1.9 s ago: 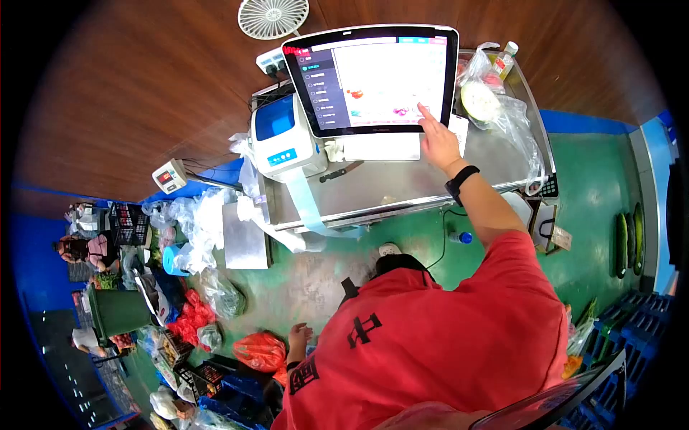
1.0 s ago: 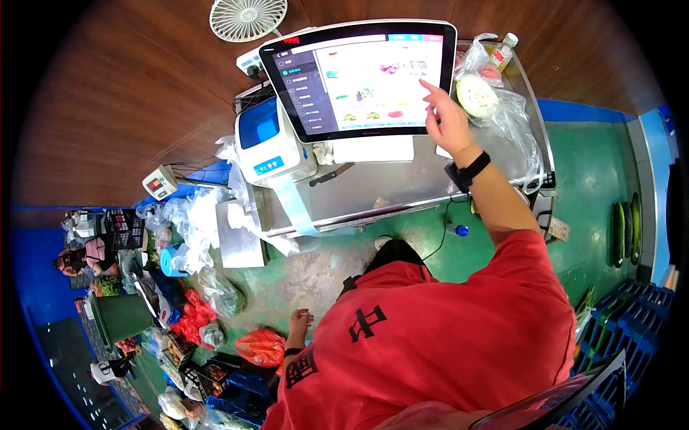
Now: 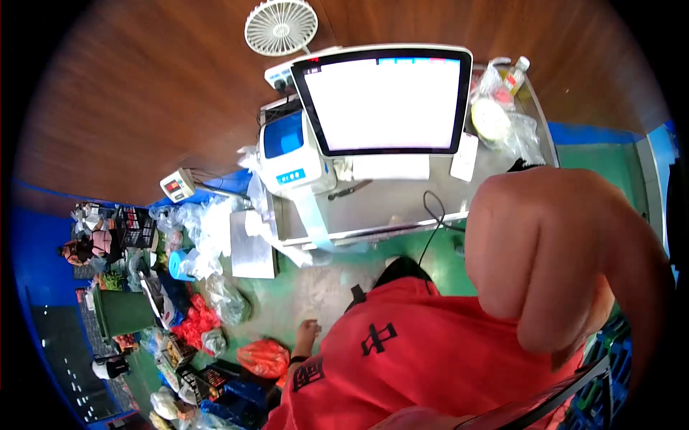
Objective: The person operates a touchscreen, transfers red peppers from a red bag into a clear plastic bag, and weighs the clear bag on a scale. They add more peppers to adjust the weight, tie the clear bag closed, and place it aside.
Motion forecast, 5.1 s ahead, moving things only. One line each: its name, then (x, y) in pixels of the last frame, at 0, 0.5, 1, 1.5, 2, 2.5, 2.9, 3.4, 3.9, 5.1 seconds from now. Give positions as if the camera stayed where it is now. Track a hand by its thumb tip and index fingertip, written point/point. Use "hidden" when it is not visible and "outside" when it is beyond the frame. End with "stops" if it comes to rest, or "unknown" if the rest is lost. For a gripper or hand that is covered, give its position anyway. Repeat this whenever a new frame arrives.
red plastic bag of chili peppers: (282, 381) (282, 381) (282, 381) (282, 381) (282, 381) (289, 381) (291, 378) (283, 379) (251, 374) (233, 237)
left hand: (314, 322)/(315, 319) (316, 332)/(316, 329) (295, 373)/(297, 375) (295, 390)/(297, 389) (284, 391)/(288, 392) (288, 373)/(293, 381) (294, 376)/(293, 383) (280, 391)/(286, 391) (236, 397)/(237, 396) (206, 239)/(209, 237)
right hand: (593, 343)/(569, 351) outside (180, 422)/(165, 408) (141, 386)/(137, 384) (172, 366)/(173, 367) (265, 339)/(268, 339) (267, 327)/(270, 326) (281, 327)/(285, 328) (266, 303)/(269, 304) (261, 258)/(265, 255)

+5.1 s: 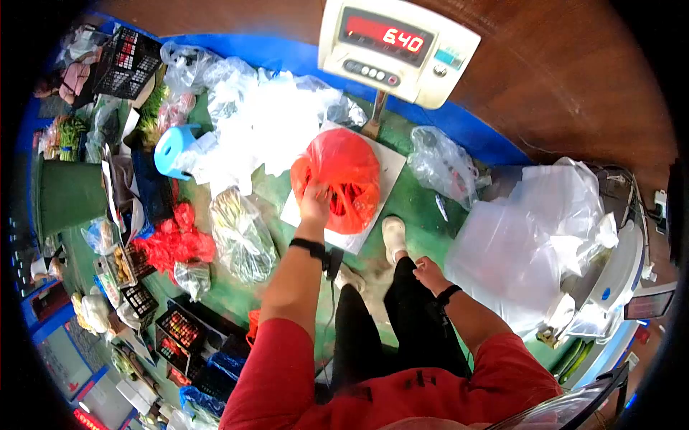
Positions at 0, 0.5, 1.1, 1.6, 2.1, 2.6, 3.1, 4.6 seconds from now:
red plastic bag of chili peppers: (338, 180) (340, 182) (340, 182) (340, 182) (340, 182) (340, 182) (340, 182) (352, 193)
empty crumpled clear plastic bag: (440, 163) (440, 163) (437, 165) (410, 209) (415, 214) stops
clear plastic bag with red peppers: hidden (474, 167) (474, 167) (474, 167) (459, 169) (473, 163) (348, 301) (289, 252)
left hand: (316, 181)/(317, 173) (357, 220)/(351, 210) (378, 230)/(377, 226) (391, 210)/(389, 210) (406, 228)/(406, 227) (411, 217)/(411, 219) (342, 267)/(340, 257) (284, 291)/(285, 292)
right hand: (413, 269)/(417, 262) (451, 216)/(457, 207) (432, 190)/(430, 186) (451, 185)/(455, 181) (474, 189)/(476, 184) (456, 206)/(457, 203) (376, 352)/(359, 349) (336, 202)/(352, 182)

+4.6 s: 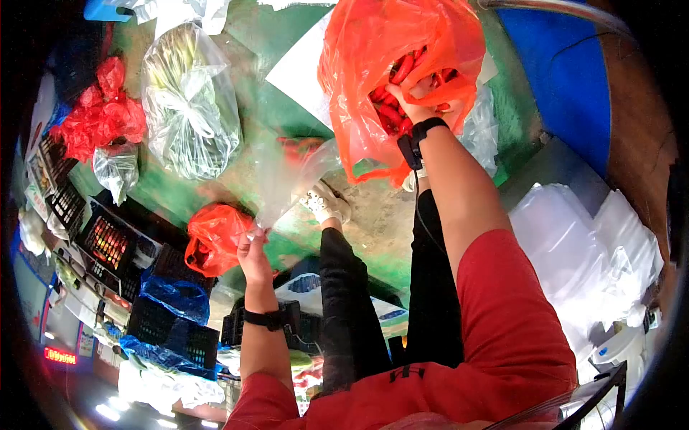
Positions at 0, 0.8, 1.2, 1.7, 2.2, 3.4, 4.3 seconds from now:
red plastic bag of chili peppers: (398, 75) (398, 78) (393, 62) stops
clear plastic bag with red peppers: (293, 172) (271, 203) (222, 257) (226, 286) (250, 234) (263, 189) (222, 217)
handful of red chili peppers: hidden (434, 74) (453, 181) (292, 231) (293, 182) (288, 167) (275, 179)
handful of red chili peppers: hidden hidden hidden hidden hidden (402, 46) (453, 119)
left hand: (258, 229)/(260, 232) (259, 253)/(260, 238) (254, 265)/(233, 244) (274, 314)/(241, 285) (294, 245)/(277, 228) (322, 228)/(302, 215) (299, 230)/(283, 216)
right hand: (385, 82)/(424, 62) (417, 74)/(422, 62) (444, 139)/(432, 146) (274, 205)/(280, 211) (361, 91)/(380, 89) (371, 37)/(412, 30) (434, 75)/(428, 64)

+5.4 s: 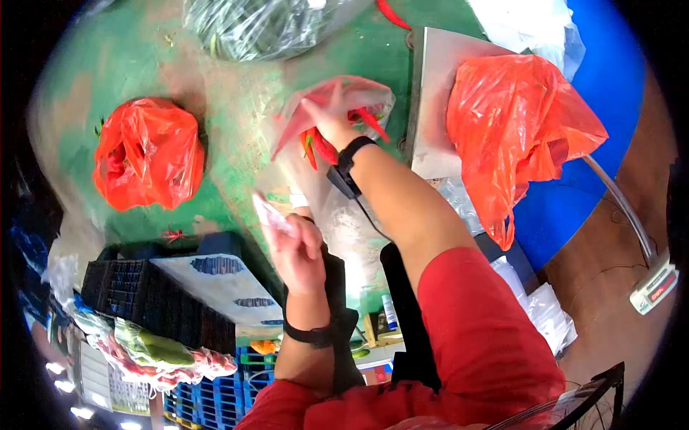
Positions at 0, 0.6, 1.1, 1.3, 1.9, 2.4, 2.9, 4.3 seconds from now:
clear plastic bag with red peppers: (323, 134) (268, 123) (272, 120) (284, 116) (282, 138) (268, 139) (241, 107) (436, 195)
handful of red chili peppers: (326, 138) (281, 111) (282, 102) (287, 101) (289, 121) (266, 131) (244, 114) hidden
single red chili pepper: (392, 15) (390, 14) (352, 53) (356, 61) hidden hidden hidden hidden
single red chili pepper: (372, 123) (364, 68) (347, 65) hidden hidden hidden hidden hidden
left hand: (296, 221)/(263, 190) (232, 224)/(204, 200) (242, 208)/(212, 186) (252, 203)/(219, 177) (259, 214)/(225, 191) (203, 231)/(190, 212) (184, 200)/(181, 187) outside/(284, 353)
right hand: (303, 98)/(336, 76) (378, 26)/(388, 4) (355, 71)/(367, 57) (357, 78)/(367, 68) (339, 72)/(352, 67) (365, 91)/(364, 84) (401, 30)/(396, 22) (295, 276)/(288, 231)

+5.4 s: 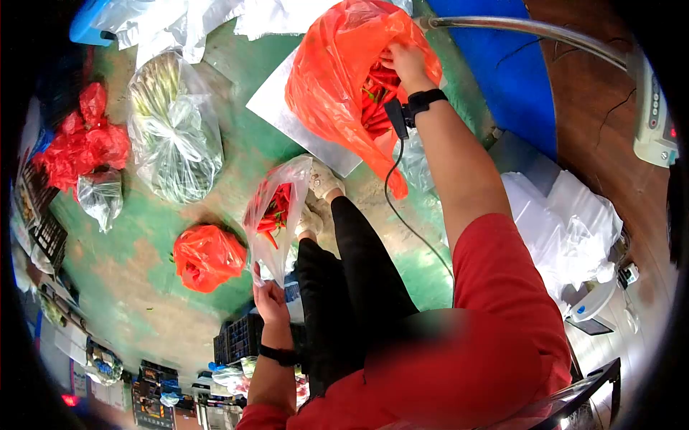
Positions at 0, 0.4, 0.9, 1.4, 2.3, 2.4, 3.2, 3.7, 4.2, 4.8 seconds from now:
clear plastic bag with red peppers: (276, 213) (277, 199) (279, 198) (278, 197) (263, 218) (257, 220) (255, 237) (246, 240) (245, 251) (249, 236)
handful of red chili peppers: hidden hidden (375, 87) (373, 89) (431, 133) (437, 137) (459, 148) (279, 241) (252, 242) (249, 232)
left hand: (269, 281)/(257, 261) (266, 272)/(255, 253) (269, 266)/(261, 250) (265, 267)/(258, 251) (262, 292)/(248, 270) (262, 296)/(247, 273) (260, 298)/(246, 274) (278, 318)/(249, 280) (250, 346)/(223, 307) (250, 318)/(233, 297)
right hand: (384, 43)/(381, 44) (383, 93)/(393, 88) (368, 90)/(394, 94) (368, 92)/(378, 91) (415, 119)/(431, 102) (425, 126)/(449, 106) (455, 131)/(473, 120) (312, 229)/(285, 217) (264, 271)/(241, 258) (420, 52)/(428, 49)

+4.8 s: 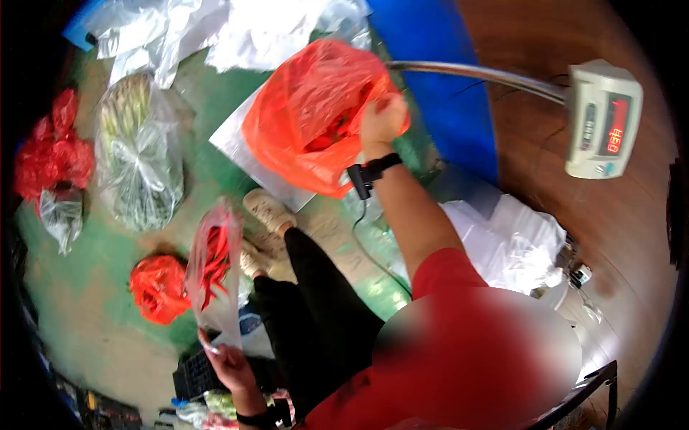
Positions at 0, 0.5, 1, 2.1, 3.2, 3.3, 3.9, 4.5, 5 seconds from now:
clear plastic bag with red peppers: (214, 267) (235, 235) (230, 232) (232, 263) (230, 382) (228, 388) (228, 352) (251, 252) (254, 244)
handful of red chili peppers: (214, 263) (235, 229) (232, 228) (234, 260) hidden hidden hidden hidden hidden
handful of red chili peppers: hidden hidden hidden (370, 170) (227, 339) (228, 349) (229, 322) (251, 250) (254, 247)
left hand: (221, 346)/(201, 327) (230, 329)/(208, 307) (231, 314)/(214, 297) (239, 344)/(218, 315) (248, 427)/(209, 399) outside/(207, 403) (249, 400)/(226, 373) (253, 313)/(240, 295) (259, 308)/(247, 291)
right hand: (375, 98)/(382, 96) (330, 103)/(334, 93) (348, 81)/(351, 69) (370, 160)/(364, 149) (220, 342)/(218, 330) (228, 362)/(221, 351) (241, 331)/(243, 328) (302, 95)/(308, 68) (299, 142)/(302, 117)

